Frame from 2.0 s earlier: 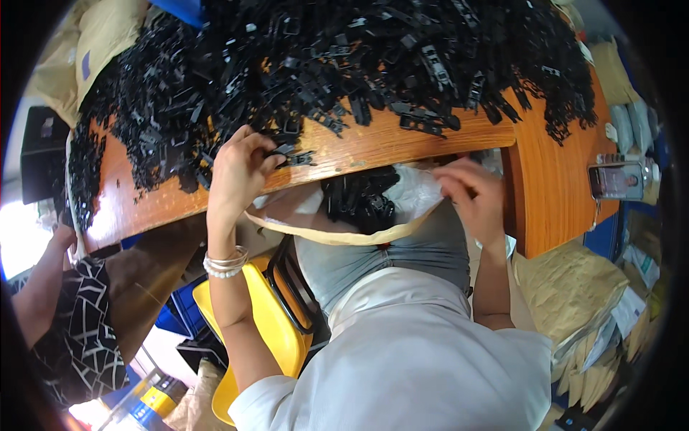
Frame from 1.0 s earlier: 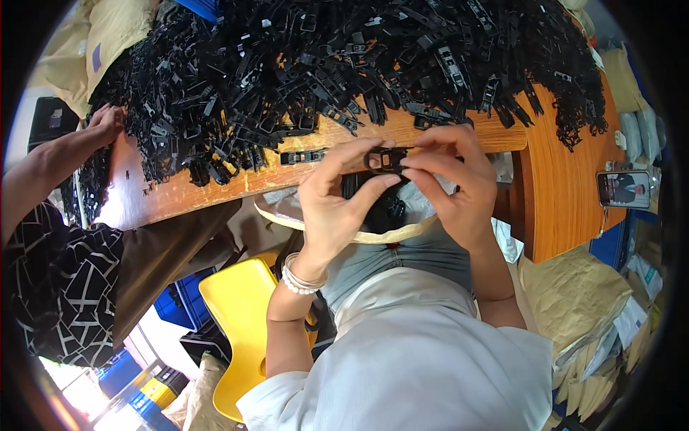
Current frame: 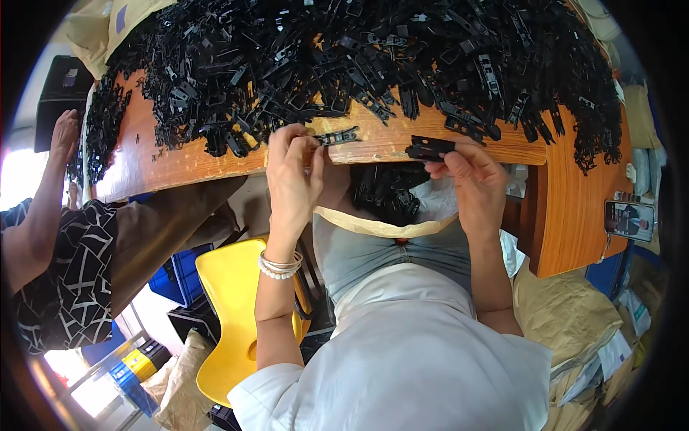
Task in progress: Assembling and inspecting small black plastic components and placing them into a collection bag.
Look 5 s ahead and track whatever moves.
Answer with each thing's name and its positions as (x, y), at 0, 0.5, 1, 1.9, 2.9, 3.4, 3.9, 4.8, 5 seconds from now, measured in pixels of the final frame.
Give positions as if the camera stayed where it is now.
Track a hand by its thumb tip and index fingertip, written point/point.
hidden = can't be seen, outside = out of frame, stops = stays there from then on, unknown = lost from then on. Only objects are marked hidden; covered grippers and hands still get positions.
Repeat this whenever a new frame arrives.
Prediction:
black plastic clip housing: (431, 148) (391, 165) (381, 175) (397, 153) (387, 154) (400, 156) (394, 166) (402, 185) (399, 186)
black slotted plastic lever: (336, 137) (375, 156) hidden hidden hidden hidden hidden hidden hidden
black plastic clip arm: hidden hidden hidden hidden hidden (358, 101) (394, 144) (397, 173) (396, 176)
left hand: (320, 152)/(314, 144) (348, 151)/(365, 161) (402, 184)/(395, 177) outside outside (337, 69)/(335, 79) (382, 148)/(387, 144) (398, 203)/(397, 163) (394, 200)/(392, 162)
right hand: (444, 160)/(435, 152) (408, 174)/(413, 167) (404, 185)/(408, 160) (414, 162)/(414, 148) (406, 162)/(405, 150) (423, 154)/(417, 133) (407, 177)/(406, 155) (417, 187)/(416, 156) (420, 189)/(418, 162)

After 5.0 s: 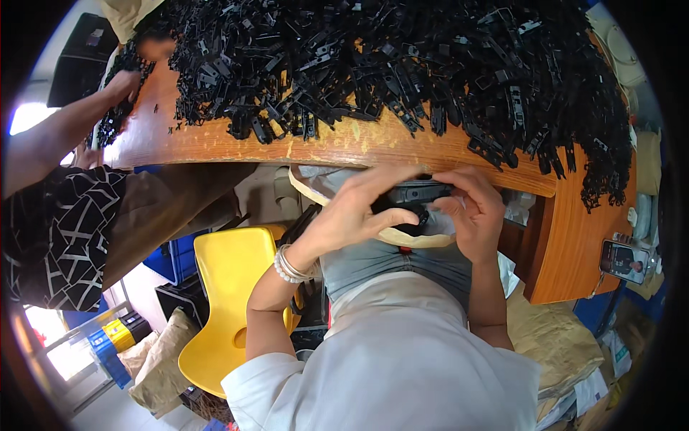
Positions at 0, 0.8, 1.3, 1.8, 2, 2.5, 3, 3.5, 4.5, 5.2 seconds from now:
black plastic clip housing: hidden hidden hidden (392, 142) (414, 157) (424, 174) (414, 168) (419, 180) (428, 177) (436, 202)
left hand: (411, 206)/(414, 170) (269, 137)/(269, 127) (287, 140)/(286, 124) (381, 187)/(391, 171) (398, 180)/(396, 158) (423, 178)/(416, 179) (403, 156)/(412, 161) (414, 172)/(416, 158) (424, 190)/(430, 157) (432, 176)/(453, 190)
right hand: (437, 200)/(438, 174) (445, 201)/(438, 197) (432, 200)/(427, 197) (410, 173)/(396, 147) (426, 176)/(416, 149) (450, 184)/(447, 178) (509, 206)/(506, 194) (512, 216)/(509, 206) (573, 217)/(577, 216) (457, 213)/(452, 202)

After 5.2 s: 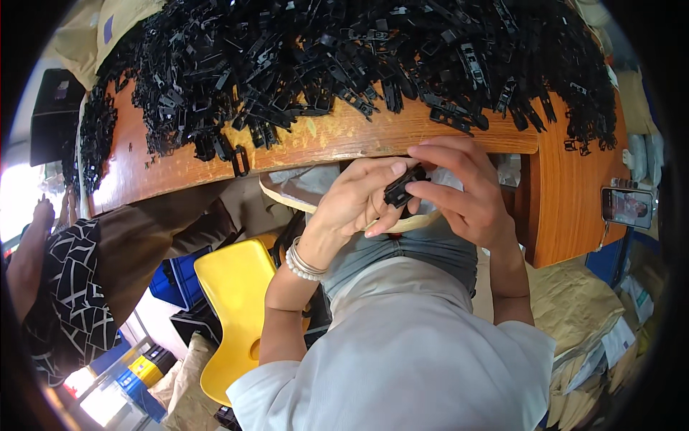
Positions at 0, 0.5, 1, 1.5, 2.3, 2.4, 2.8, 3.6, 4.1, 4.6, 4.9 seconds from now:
black plastic clip housing: (404, 185) (447, 168) (406, 150) (388, 157) (389, 141) (386, 142) (382, 141) (380, 136) (390, 141) (393, 143) (393, 163)
black plastic clip arm: hidden hidden hidden hidden hidden hidden hidden hidden (353, 84) (378, 126) (386, 143)
left hand: (395, 159)/(422, 169) (338, 115)/(337, 102) (371, 141)/(372, 145) (405, 169)/(400, 167) (280, 32)/(283, 26) (266, 12)/(268, 6) (290, 8)/(278, 10) (288, 18)/(277, 1) (345, 60)/(366, 51) (390, 147)/(396, 121) (386, 171)/(387, 127)
right hand: (429, 192)/(420, 183) (461, 183)/(459, 170) (428, 162)/(426, 153) (411, 174)/(414, 152) (409, 147)/(405, 132) (404, 149)/(401, 135) (400, 148)/(397, 134) (398, 142)/(395, 129) (415, 144)/(408, 124) (417, 149)/(414, 127) (415, 155)/(413, 122)

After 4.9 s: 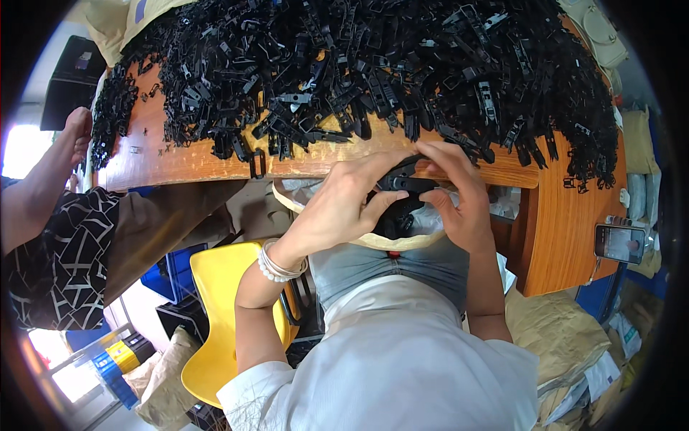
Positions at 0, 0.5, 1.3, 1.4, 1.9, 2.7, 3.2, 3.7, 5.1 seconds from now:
black plastic clip arm: (403, 167) (395, 186) hidden hidden hidden hidden hidden hidden hidden
black plastic clip housing: (257, 164) (257, 164) (280, 150) (282, 156) (430, 201) (476, 195) (464, 186) (440, 189) (448, 161)
black slotted plastic lever: hidden hidden (461, 152) (461, 152) (461, 152) (453, 155) (457, 177) hidden hidden
left hand: (399, 192)/(405, 153) (364, 195)/(358, 163) (282, 155)/(272, 154) (298, 157)/(284, 139) (420, 215)/(430, 184) (440, 168)/(436, 164) (440, 166)/(436, 194) (452, 201)/(445, 200) (309, 15)/(311, 19)
right hand: (428, 181)/(430, 151) (424, 199)/(418, 181) (574, 190)/(576, 185) (571, 188)/(573, 184) (445, 217)/(444, 209) (489, 199)/(484, 194) (475, 192)/(473, 190) (454, 201)/(457, 183) (463, 165)/(460, 156)

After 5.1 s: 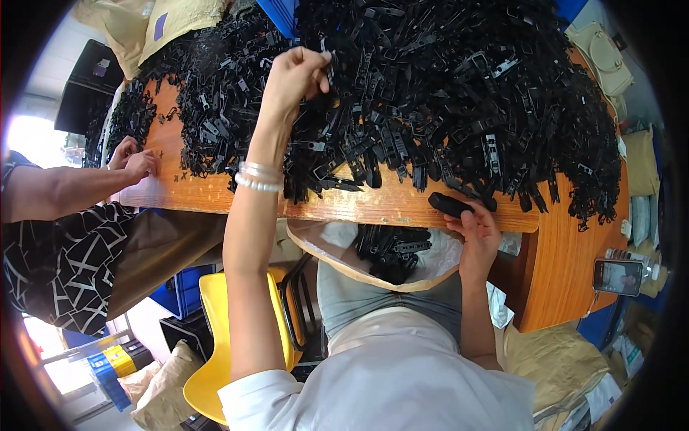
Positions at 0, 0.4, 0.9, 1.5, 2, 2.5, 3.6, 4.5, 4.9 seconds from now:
black plastic clip housing: (451, 206) (430, 216) (421, 225) (414, 238) hidden hidden hidden hidden hidden
black plastic clip arm: (328, 71) (383, 172) (419, 205) (417, 227) hidden hidden hidden hidden hidden
black plastic clip housing: hidden hidden hidden hidden hidden (255, 180) (363, 198) (433, 263) (439, 244)
left hand: (325, 56)/(326, 60) (388, 188)/(388, 133) (404, 234)/(417, 195) (403, 254)/(410, 222) (253, 163)/(254, 156) (240, 152)/(244, 144) (369, 211)/(365, 179) (422, 242)/(456, 239) (431, 253)/(449, 221)
right hand: (466, 210)/(464, 200) (454, 222)/(451, 201) (438, 232)/(443, 208) (428, 242)/(430, 217) (427, 250)/(421, 241) (458, 253)/(453, 246) (574, 231)/(578, 228) (445, 269)/(441, 256) (448, 260)/(454, 254)

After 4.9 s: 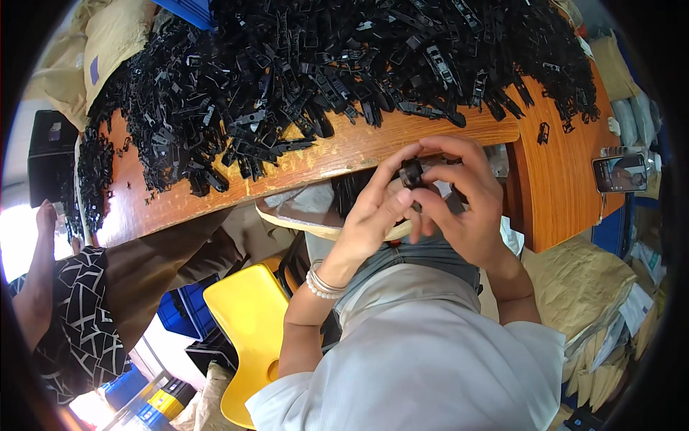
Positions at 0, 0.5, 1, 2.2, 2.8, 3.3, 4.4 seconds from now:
black plastic clip housing: (411, 175) (399, 178) (431, 160) (410, 140) (366, 140) (361, 169) (383, 155)
black slotted plastic lever: hidden hidden hidden (263, 90) (355, 131) hidden hidden
left hand: (405, 187)/(417, 149) (402, 194)/(403, 158) (248, 77)/(246, 77) (263, 95)/(263, 88) (355, 158)/(354, 145) (377, 173)/(373, 172) (270, 67)/(275, 71)
right hand: (428, 189)/(431, 179) (417, 196)/(414, 183) (445, 175)/(443, 165) (432, 145)/(425, 135) (394, 142)/(390, 139) (387, 171)/(383, 147) (404, 160)/(400, 139)

